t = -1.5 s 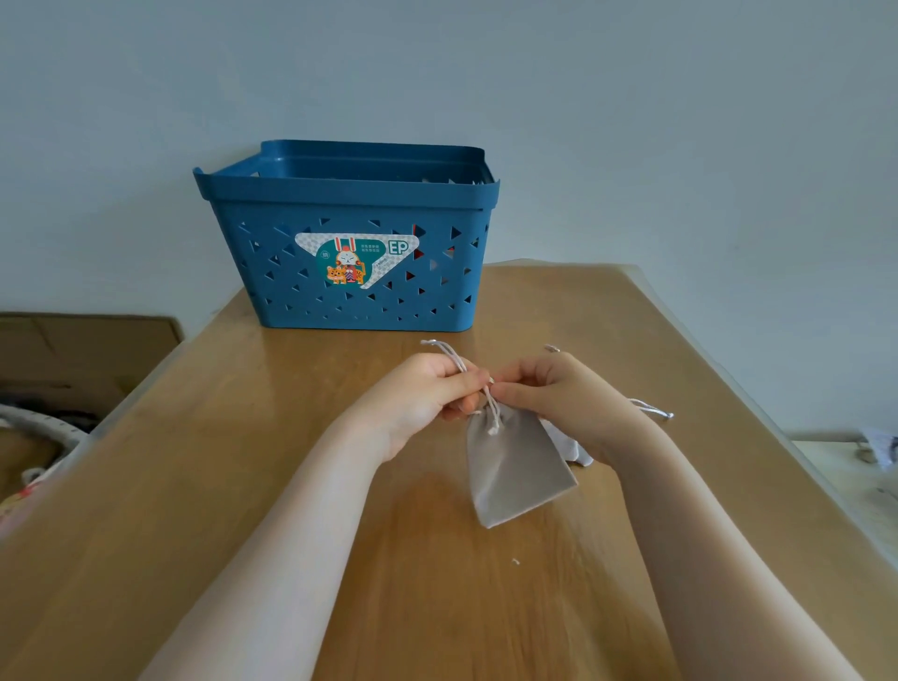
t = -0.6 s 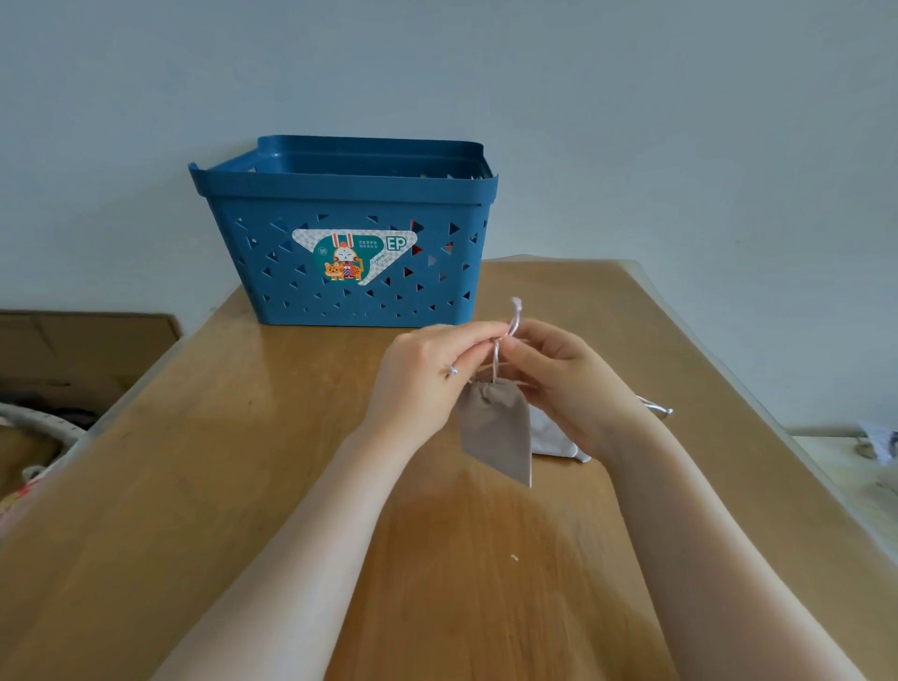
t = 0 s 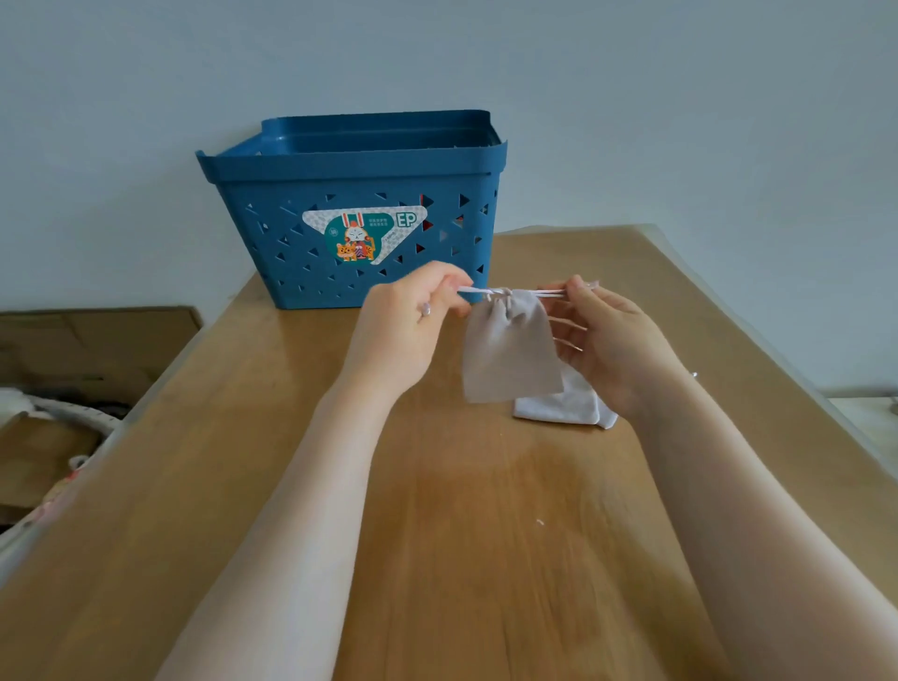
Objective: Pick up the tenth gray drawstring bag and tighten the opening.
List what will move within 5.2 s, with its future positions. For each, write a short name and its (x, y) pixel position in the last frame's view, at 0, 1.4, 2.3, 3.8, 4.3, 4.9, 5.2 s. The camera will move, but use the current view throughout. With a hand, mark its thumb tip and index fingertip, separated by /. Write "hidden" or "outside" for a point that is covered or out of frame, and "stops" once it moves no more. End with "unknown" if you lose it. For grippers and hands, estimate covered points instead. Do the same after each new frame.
gray drawstring bag: (511, 348) (470, 365) (502, 374) (496, 385) (493, 377) (481, 331) (482, 321)
left hand: (453, 273)/(471, 283) (471, 282)/(494, 275) (494, 296)/(495, 327) (477, 294)/(494, 327) (498, 304)/(506, 314) (479, 286)/(482, 286) (481, 278)/(491, 275)
right hand: (566, 277)/(536, 294) (497, 296)/(493, 333) (545, 271)/(513, 282) (480, 316)/(489, 319) (502, 300)/(504, 299) (498, 294)/(489, 313) (501, 291)/(486, 307)

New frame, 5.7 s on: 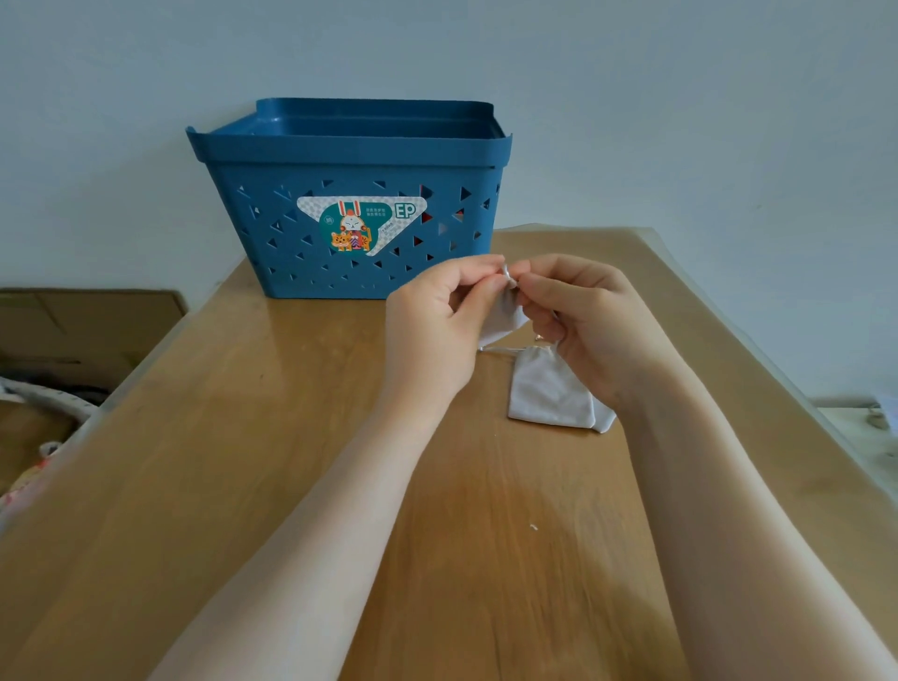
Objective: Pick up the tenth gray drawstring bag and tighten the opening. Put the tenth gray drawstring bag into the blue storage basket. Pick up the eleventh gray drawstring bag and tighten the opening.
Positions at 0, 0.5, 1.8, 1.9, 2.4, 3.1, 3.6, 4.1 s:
gray drawstring bag: (501, 317) (518, 324) (487, 340) (497, 341) (538, 293) (439, 119) hidden hidden
left hand: (496, 271)/(504, 264) (479, 280)/(495, 292) (476, 270)/(485, 282) (484, 266)/(493, 272) (524, 298)/(565, 297) (414, 113)/(415, 99) (415, 211)/(441, 201) (475, 327)/(501, 310)
right hand: (513, 281)/(503, 284) (511, 287)/(521, 292) (495, 285)/(505, 330) (502, 282)/(530, 330) (548, 247)/(545, 294) (500, 175)/(494, 186) (519, 282)/(510, 277) (551, 370)/(554, 337)

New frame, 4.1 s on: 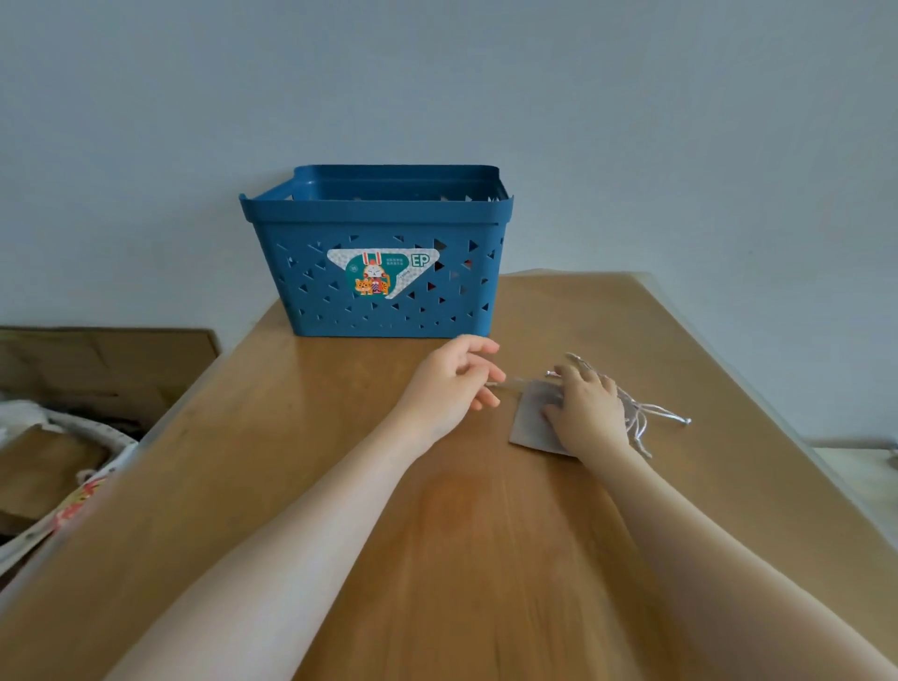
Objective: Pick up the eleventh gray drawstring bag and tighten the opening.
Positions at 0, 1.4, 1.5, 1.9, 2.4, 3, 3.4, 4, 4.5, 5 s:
gray drawstring bag: (546, 418) (468, 377) (471, 375) (485, 352) (481, 339) (481, 404) (479, 403) (470, 411) (480, 388) (489, 401)
left hand: (480, 362)/(502, 346) (425, 306)/(449, 315) (427, 306)/(451, 312) (427, 296)/(444, 297) (428, 308)/(442, 319) (498, 349)/(484, 373) (493, 332)/(486, 369) (474, 327)/(491, 331) (477, 321)/(483, 324) (485, 363)/(487, 357)
right hand: (552, 402)/(555, 372) (521, 346)/(528, 365) (539, 331)/(555, 366) (575, 288)/(572, 313) (570, 317)/(575, 335) (494, 301)/(497, 346) (500, 327)/(490, 338) (481, 343)/(482, 335) (496, 353)/(483, 347) (502, 357)/(503, 372)

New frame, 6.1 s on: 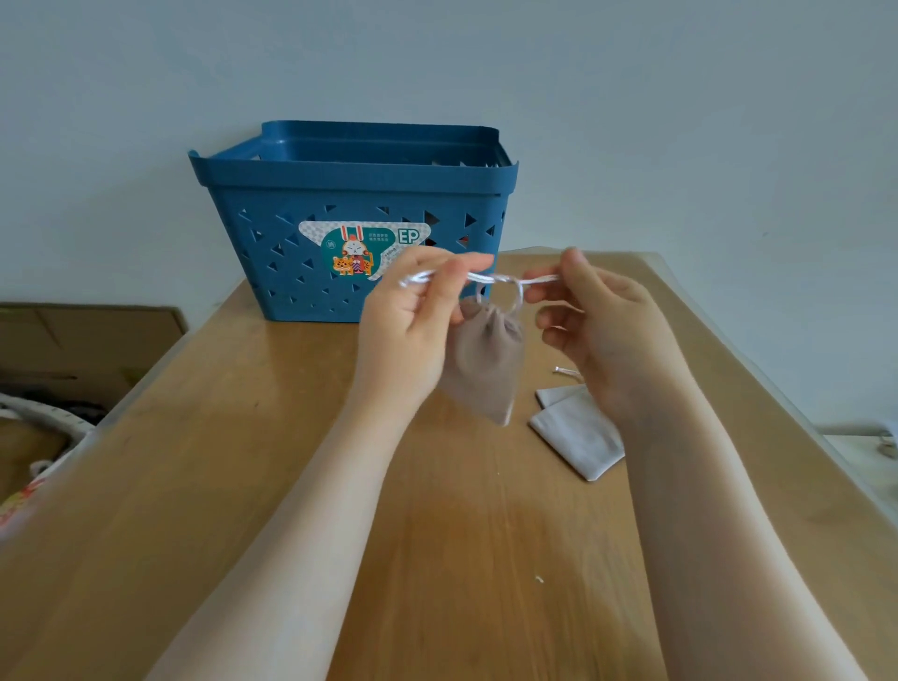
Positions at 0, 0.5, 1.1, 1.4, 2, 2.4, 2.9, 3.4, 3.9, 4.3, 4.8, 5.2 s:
gray drawstring bag: (484, 359) (502, 358) (473, 410) (488, 396) (503, 438) (510, 418) (480, 411) (503, 407) (488, 382) (521, 374) (515, 375) (535, 375)
left hand: (455, 252)/(492, 261) (441, 275)/(472, 287) (495, 287)/(523, 304) (498, 318)/(516, 339) (520, 341)/(506, 382) (491, 317)/(491, 359) (483, 314)/(501, 344) (496, 323)/(507, 326) (475, 305)/(479, 311) (500, 311)/(506, 312) (501, 311)/(500, 309) (479, 326)/(486, 333)
right hand: (563, 250)/(521, 281) (594, 281)/(560, 296) (480, 310)/(490, 342) (512, 299)/(494, 321) (514, 301)/(498, 286) (499, 315)/(472, 304) (484, 334)/(485, 332) (516, 320)/(509, 315) (499, 317)/(491, 324) (512, 306)/(507, 328) (510, 303)/(509, 335) (521, 332)/(514, 323)

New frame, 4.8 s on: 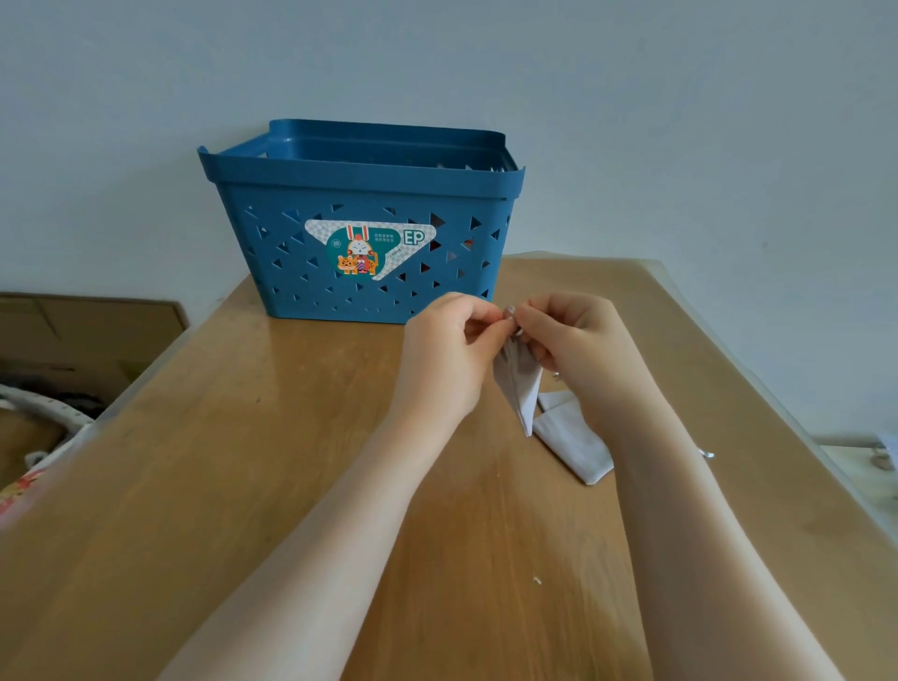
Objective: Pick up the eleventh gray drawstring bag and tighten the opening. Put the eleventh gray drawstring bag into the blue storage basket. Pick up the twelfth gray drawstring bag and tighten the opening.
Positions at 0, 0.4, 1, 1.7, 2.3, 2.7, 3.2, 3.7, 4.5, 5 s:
gray drawstring bag: (518, 378) (537, 379) (529, 363) (535, 344) (539, 344) (500, 295) (450, 102) hidden hidden hidden
gray drawstring bag: (575, 440) (575, 440) (575, 440) (575, 440) (575, 440) (575, 440) (575, 440) (575, 440) (606, 506) (553, 454)
left hand: (506, 314)/(505, 312) (483, 329)/(490, 336) (466, 319)/(485, 314) (493, 305)/(509, 324) (528, 327)/(533, 308) (482, 282)/(494, 244) (429, 105)/(422, 88) (462, 203)/(482, 184) (506, 385)/(530, 384) (518, 341)/(518, 342)
right hand: (515, 307)/(513, 339) (525, 336)/(518, 326) (504, 326)/(507, 331) (524, 307)/(522, 319) (560, 293)/(556, 312) (550, 304)/(550, 277) (524, 179)/(515, 178) (539, 251)/(530, 254) (589, 421)/(575, 408) (529, 336)/(519, 339)

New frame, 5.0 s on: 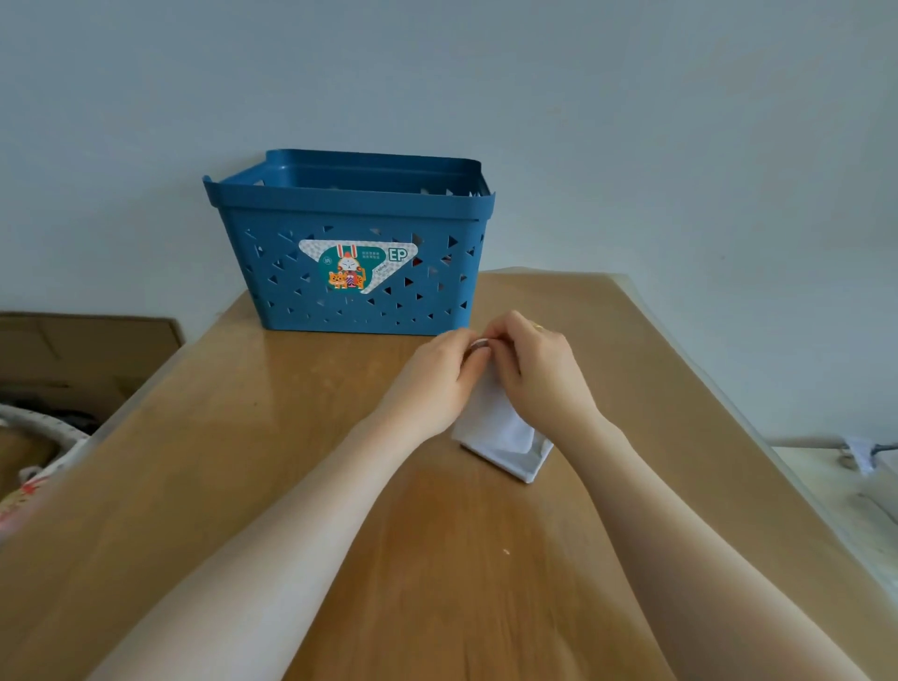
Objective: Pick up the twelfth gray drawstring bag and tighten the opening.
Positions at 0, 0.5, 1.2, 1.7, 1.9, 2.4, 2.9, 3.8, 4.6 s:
gray drawstring bag: (492, 411) (466, 372) (456, 349) (469, 348) (465, 389) (445, 385) (456, 388) (488, 390) (449, 376)
left hand: (486, 341)/(488, 343) (433, 300)/(439, 327) (389, 305)/(406, 306) (376, 311)/(380, 328) (397, 299)/(404, 324) (443, 277)/(448, 326) (482, 333)/(483, 344) (491, 355)/(479, 373) (455, 324)/(473, 346)
right hand: (496, 337)/(488, 340) (498, 337)/(511, 343) (541, 290)/(540, 316) (571, 312)/(571, 329) (524, 297)/(496, 314) (440, 318)/(456, 360) (478, 298)/(460, 313) (456, 300)/(461, 343) (459, 354)/(462, 370)

